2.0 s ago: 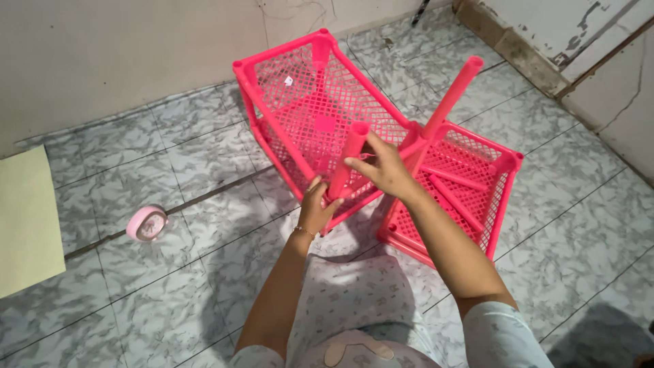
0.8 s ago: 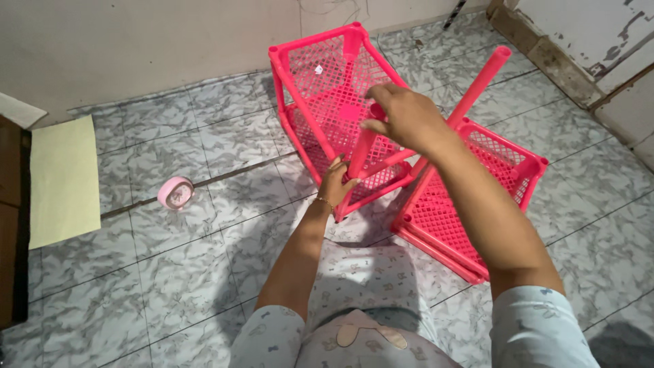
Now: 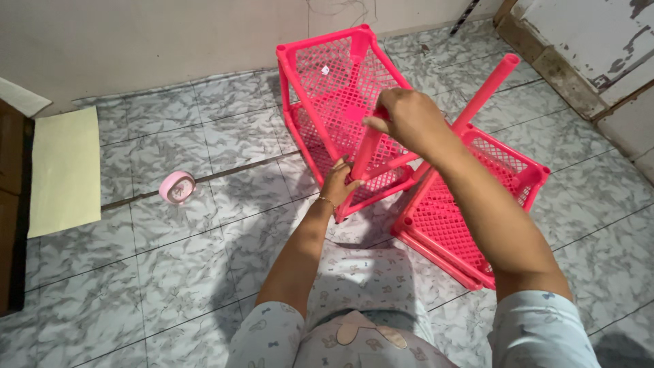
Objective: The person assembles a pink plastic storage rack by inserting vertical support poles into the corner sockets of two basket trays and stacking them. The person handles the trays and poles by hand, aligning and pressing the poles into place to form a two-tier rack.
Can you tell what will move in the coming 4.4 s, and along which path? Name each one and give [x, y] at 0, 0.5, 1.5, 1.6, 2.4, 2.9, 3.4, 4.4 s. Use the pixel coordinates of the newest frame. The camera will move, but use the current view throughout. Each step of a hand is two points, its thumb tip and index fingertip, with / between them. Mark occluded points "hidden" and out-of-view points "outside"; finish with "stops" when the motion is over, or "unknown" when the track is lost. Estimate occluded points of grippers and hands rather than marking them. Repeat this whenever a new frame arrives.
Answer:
pink plastic basket rack: [350, 116] [351, 113] [351, 112] [352, 111] [352, 112] [352, 112] [348, 110] [355, 102]
pink plastic pole: [369, 143] [372, 142] [376, 142] [375, 142] [375, 140] [377, 139] [374, 140] [300, 102]
left hand: [363, 183]/[357, 170] [363, 182]/[359, 169] [363, 183]/[357, 169] [363, 183]/[358, 168] [362, 182]/[359, 166] [362, 182]/[357, 164] [362, 181]/[357, 162] [359, 175]/[335, 153]
right hand: [366, 125]/[383, 111] [376, 129]/[377, 107] [377, 137]/[375, 113] [366, 134]/[379, 111] [367, 126]/[369, 103] [366, 129]/[373, 108] [356, 117]/[374, 106] [441, 134]/[453, 135]

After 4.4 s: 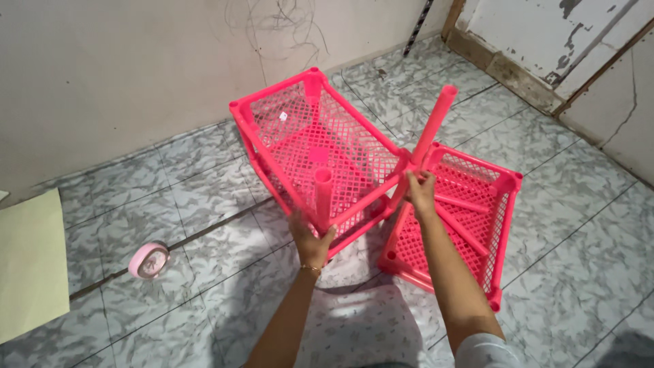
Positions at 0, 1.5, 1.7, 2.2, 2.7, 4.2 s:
pink plastic basket rack: [317, 155] [307, 163] [315, 165] [313, 171] [324, 173] [320, 168]
left hand: [333, 227]/[304, 211] [265, 238]/[246, 235] [283, 232]/[271, 229] [293, 203]/[293, 206] [266, 185]/[266, 188] [378, 238]/[374, 222]
right hand: [408, 171]/[420, 169] [321, 189]/[320, 193] [313, 193]/[314, 196] [313, 213]/[314, 218] [416, 173]/[403, 186] [415, 246]/[408, 247]

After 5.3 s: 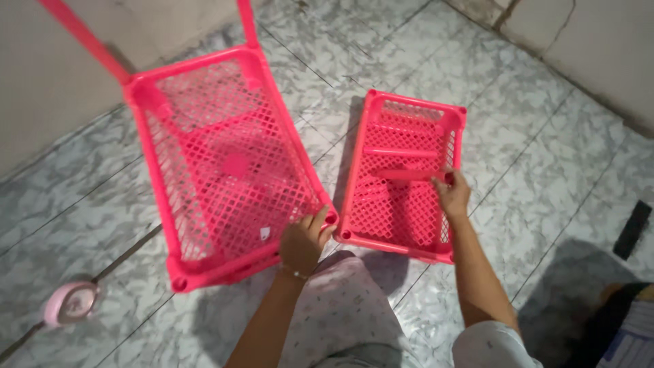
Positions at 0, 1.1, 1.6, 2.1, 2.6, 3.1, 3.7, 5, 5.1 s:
pink plastic basket rack: [233, 169] [240, 185] stops
pink plastic pole: [414, 176] [334, 251] [337, 249] [336, 257] [337, 239] [339, 227] [337, 241] [340, 229] [340, 223]
right hand: [433, 178]/[442, 169] [342, 215]/[340, 180] [354, 210]/[337, 178] [337, 235]/[326, 195] [332, 217]/[343, 182] [343, 197]/[363, 169] [342, 222]/[335, 196] [342, 211]/[341, 185] [336, 200]/[352, 177]

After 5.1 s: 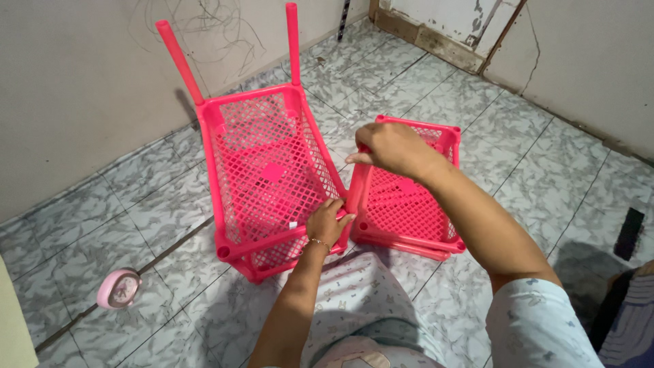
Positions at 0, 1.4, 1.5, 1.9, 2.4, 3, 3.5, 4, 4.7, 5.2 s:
pink plastic basket rack: [273, 175] [272, 174] [272, 174] [272, 174] [273, 167] [266, 166] [258, 173] [272, 156] [275, 163] [274, 174]
pink plastic pole: [358, 181] [356, 180] [356, 180] [356, 180] [368, 164] stops
pink plastic pole: hidden hidden hidden hidden hidden [411, 156] [406, 160] [406, 166] [391, 166] [286, 200]
left hand: [355, 216]/[345, 201] [354, 216]/[344, 202] [354, 216]/[343, 202] [353, 216]/[344, 201] [352, 216]/[342, 202] [334, 239]/[325, 230] [318, 256]/[325, 245] [340, 221]/[336, 209] [340, 201]/[334, 185] [259, 249]/[245, 228]
right hand: [353, 162]/[365, 146] [350, 166]/[364, 144] [355, 170]/[345, 144] [354, 169]/[359, 147] [387, 154]/[381, 144] [403, 174]/[409, 172] [401, 156]/[408, 153] [404, 160]/[411, 157] [388, 169]/[387, 156] [287, 204]/[280, 188]

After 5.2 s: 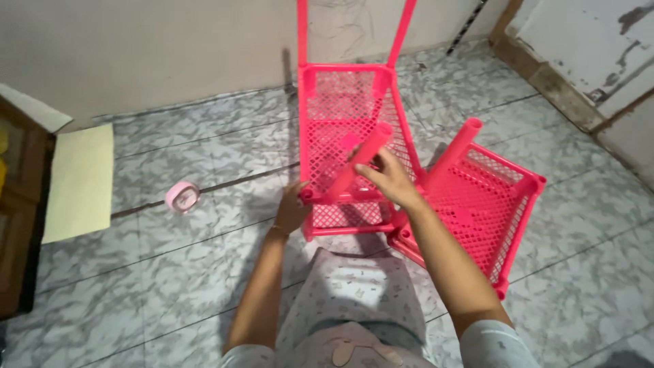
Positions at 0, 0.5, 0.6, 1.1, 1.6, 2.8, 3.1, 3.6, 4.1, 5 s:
pink plastic pole: [358, 164] [318, 159] [314, 161] [315, 170] [310, 176] stops
left hand: [311, 203]/[307, 180] [315, 201]/[306, 186] [314, 201]/[308, 188] [312, 205]/[302, 191] [315, 208]/[305, 194] stops
right hand: [357, 167]/[356, 151] [317, 163]/[318, 144] [312, 165]/[312, 143] [317, 157]/[307, 130] [313, 166]/[300, 144] [304, 164]/[312, 143] [310, 167]/[302, 145] [305, 166]/[303, 146] [308, 159]/[310, 141] [303, 163]/[302, 141]

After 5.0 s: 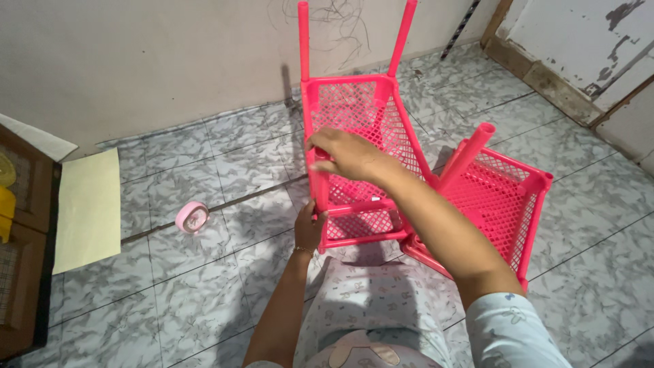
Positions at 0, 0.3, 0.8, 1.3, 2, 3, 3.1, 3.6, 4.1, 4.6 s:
pink plastic basket tray: [478, 211] [478, 211] [478, 211] [478, 211] [478, 211] [478, 211] [478, 211] [492, 204] [495, 211] [514, 196]
left hand: [327, 213]/[318, 199] [327, 211]/[317, 199] [327, 212]/[317, 199] [326, 213]/[316, 199] [326, 213]/[316, 199] [324, 214]/[310, 199] [328, 222]/[307, 209] [392, 251]/[387, 242] [424, 255]/[418, 239] [436, 249]/[430, 229]
right hand: [314, 169]/[311, 147] [312, 164]/[318, 145] [317, 171]/[309, 150] [312, 168]/[308, 145] [315, 168]/[307, 150] [327, 179]/[333, 140] [374, 190]/[381, 158] [521, 251]/[544, 247] [524, 277]/[530, 274] [550, 264]/[552, 260]

